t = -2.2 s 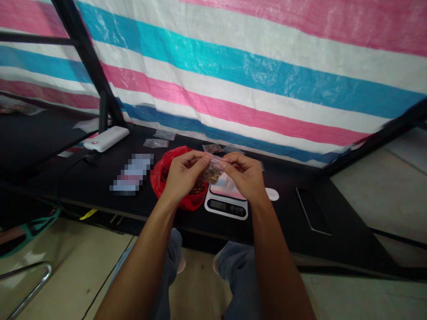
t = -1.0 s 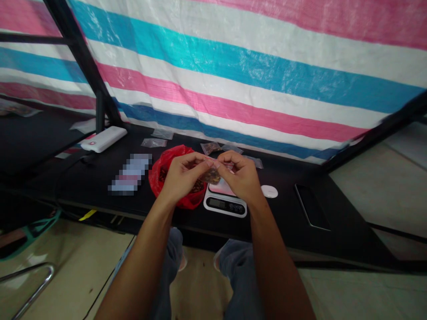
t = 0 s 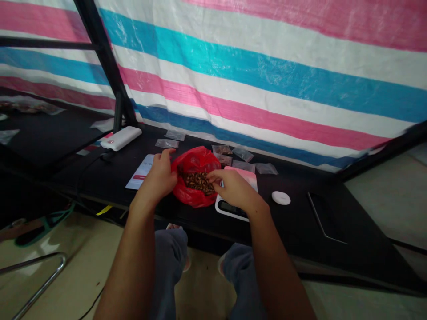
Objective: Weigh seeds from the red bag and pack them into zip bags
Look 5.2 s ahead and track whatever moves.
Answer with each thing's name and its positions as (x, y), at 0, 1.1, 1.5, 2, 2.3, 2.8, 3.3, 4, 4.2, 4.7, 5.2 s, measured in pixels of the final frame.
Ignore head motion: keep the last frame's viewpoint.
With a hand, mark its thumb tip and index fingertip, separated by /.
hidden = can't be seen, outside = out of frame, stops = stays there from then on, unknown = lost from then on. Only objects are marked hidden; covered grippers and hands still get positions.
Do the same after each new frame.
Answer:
right hand: (216, 183)/(205, 181) (201, 182)/(196, 186) (204, 179)/(200, 181) (211, 176)/(206, 179) (232, 169)/(225, 169) (247, 176)/(241, 178) (246, 179)/(242, 182) (242, 178)/(237, 177) (242, 177)/(236, 176) (248, 168)/(242, 167) (255, 166)/(249, 162)

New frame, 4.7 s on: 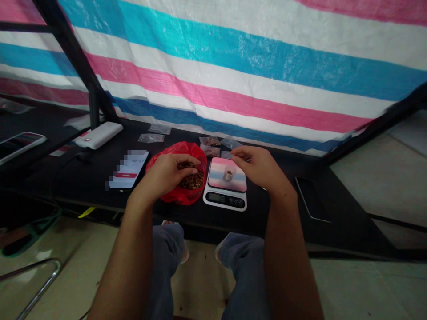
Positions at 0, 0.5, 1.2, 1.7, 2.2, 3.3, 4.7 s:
left hand: (196, 170)/(201, 167) (231, 166)/(239, 168) (231, 170)/(240, 168) (232, 170)/(243, 169) (237, 165)/(243, 167) (228, 162)/(231, 161) (186, 173)/(192, 173)
right hand: (233, 158)/(227, 157) (240, 155)/(234, 152) (240, 156)/(235, 153) (241, 157)/(235, 154) (243, 157)/(235, 155) (238, 161)/(230, 158) (207, 180)/(201, 182)

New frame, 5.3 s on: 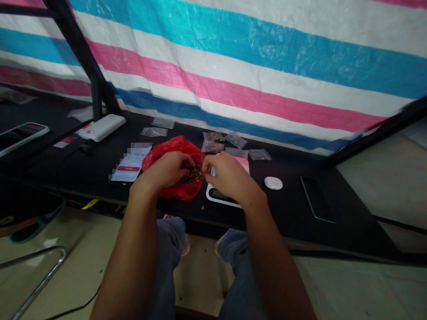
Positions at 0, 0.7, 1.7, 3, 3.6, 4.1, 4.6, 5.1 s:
red plastic bag of seeds: (175, 169) (175, 169) (175, 169) (183, 163) (173, 170) (177, 171) stops
left hand: (187, 172)/(196, 170) (199, 194)/(203, 198) (204, 180)/(197, 181) (188, 151)/(194, 149) (173, 154)/(180, 154) (176, 172)/(182, 173) (177, 169)/(183, 169) (179, 168)/(186, 169)
right hand: (212, 173)/(205, 174) (240, 161)/(236, 161) (243, 156)/(240, 158) (188, 181)/(184, 186) (187, 177)/(183, 175) (185, 176)/(182, 173) (191, 168)/(185, 171) (187, 171)/(183, 174)

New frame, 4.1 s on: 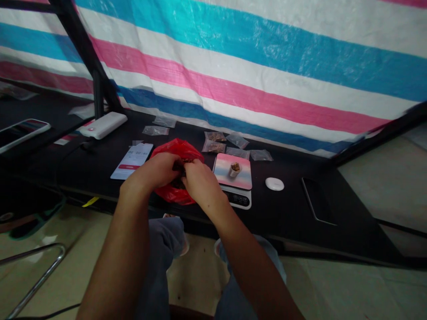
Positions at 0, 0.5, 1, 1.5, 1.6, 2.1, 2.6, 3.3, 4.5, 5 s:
left hand: (177, 171)/(183, 172) (178, 168)/(184, 168) (181, 167)/(187, 168) (181, 168)/(187, 168) (182, 168)/(186, 167) (184, 168)/(188, 167) (185, 168)/(190, 168) (203, 168)/(207, 165) (213, 168)/(218, 167) (215, 167)/(218, 164)
right hand: (186, 175)/(183, 172) (192, 168)/(186, 171) (188, 171)/(184, 173) (202, 160)/(196, 162) (209, 158)/(203, 158) (240, 161)/(232, 162) (237, 167)/(231, 166) (239, 168)/(229, 160) (243, 170)/(242, 169) (244, 171)/(239, 172)

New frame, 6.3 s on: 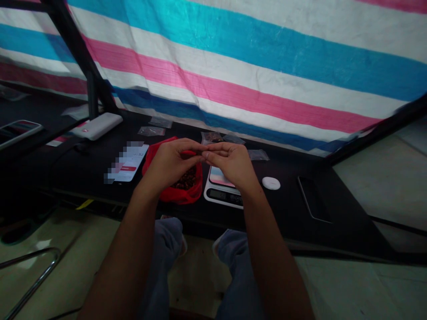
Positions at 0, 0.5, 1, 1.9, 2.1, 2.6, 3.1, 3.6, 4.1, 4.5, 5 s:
left hand: (205, 157)/(208, 151) (204, 156)/(205, 151) (205, 159)/(207, 153) (187, 171)/(192, 169) (188, 171)/(193, 170) (187, 171)/(193, 168) (194, 168)/(196, 164) (192, 169)/(193, 169) (207, 166)/(203, 162) (227, 164)/(231, 162) (233, 162)/(233, 157)
right hand: (201, 154)/(202, 150) (203, 154)/(204, 153) (203, 157)/(206, 156) (235, 164)/(233, 164) (235, 165)/(231, 165) (238, 166)/(231, 168) (238, 160)/(231, 158) (238, 159)/(229, 157) (238, 157)/(231, 155) (240, 155)/(233, 153) (243, 156)/(236, 154)

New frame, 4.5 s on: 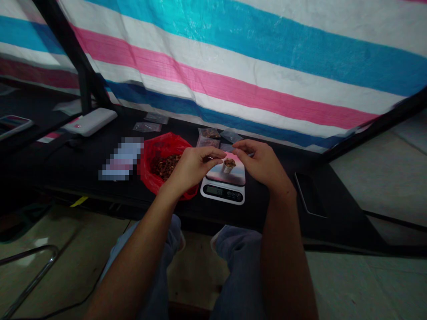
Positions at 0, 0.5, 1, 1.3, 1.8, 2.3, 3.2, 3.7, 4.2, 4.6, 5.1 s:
small clear zip bag: (226, 147) (226, 147) (226, 147) (226, 147) (226, 147) (237, 139) (203, 153) (212, 162) (213, 164) (211, 163) (201, 155)
small clear cup: (228, 167) (228, 167) (228, 167) (228, 167) (228, 167) (228, 167) (228, 167) (228, 167) (226, 165) (226, 164) (220, 159)
left hand: (223, 160)/(227, 158) (230, 158)/(230, 153) (227, 155)/(229, 153) (212, 148)/(216, 146) (203, 146)/(205, 146) (203, 145)/(206, 146) (216, 162)/(215, 145) (217, 173)/(217, 154) (220, 175)/(221, 156) (222, 175)/(224, 156) (220, 174)/(222, 146)
right hand: (236, 151)/(230, 148) (240, 151)/(233, 149) (241, 150)/(235, 149) (255, 147)/(250, 145) (247, 150)/(245, 154) (248, 145)/(246, 148) (236, 149)/(233, 145) (230, 170)/(229, 161) (226, 170)/(222, 162) (223, 172)/(219, 159) (222, 165)/(218, 153)

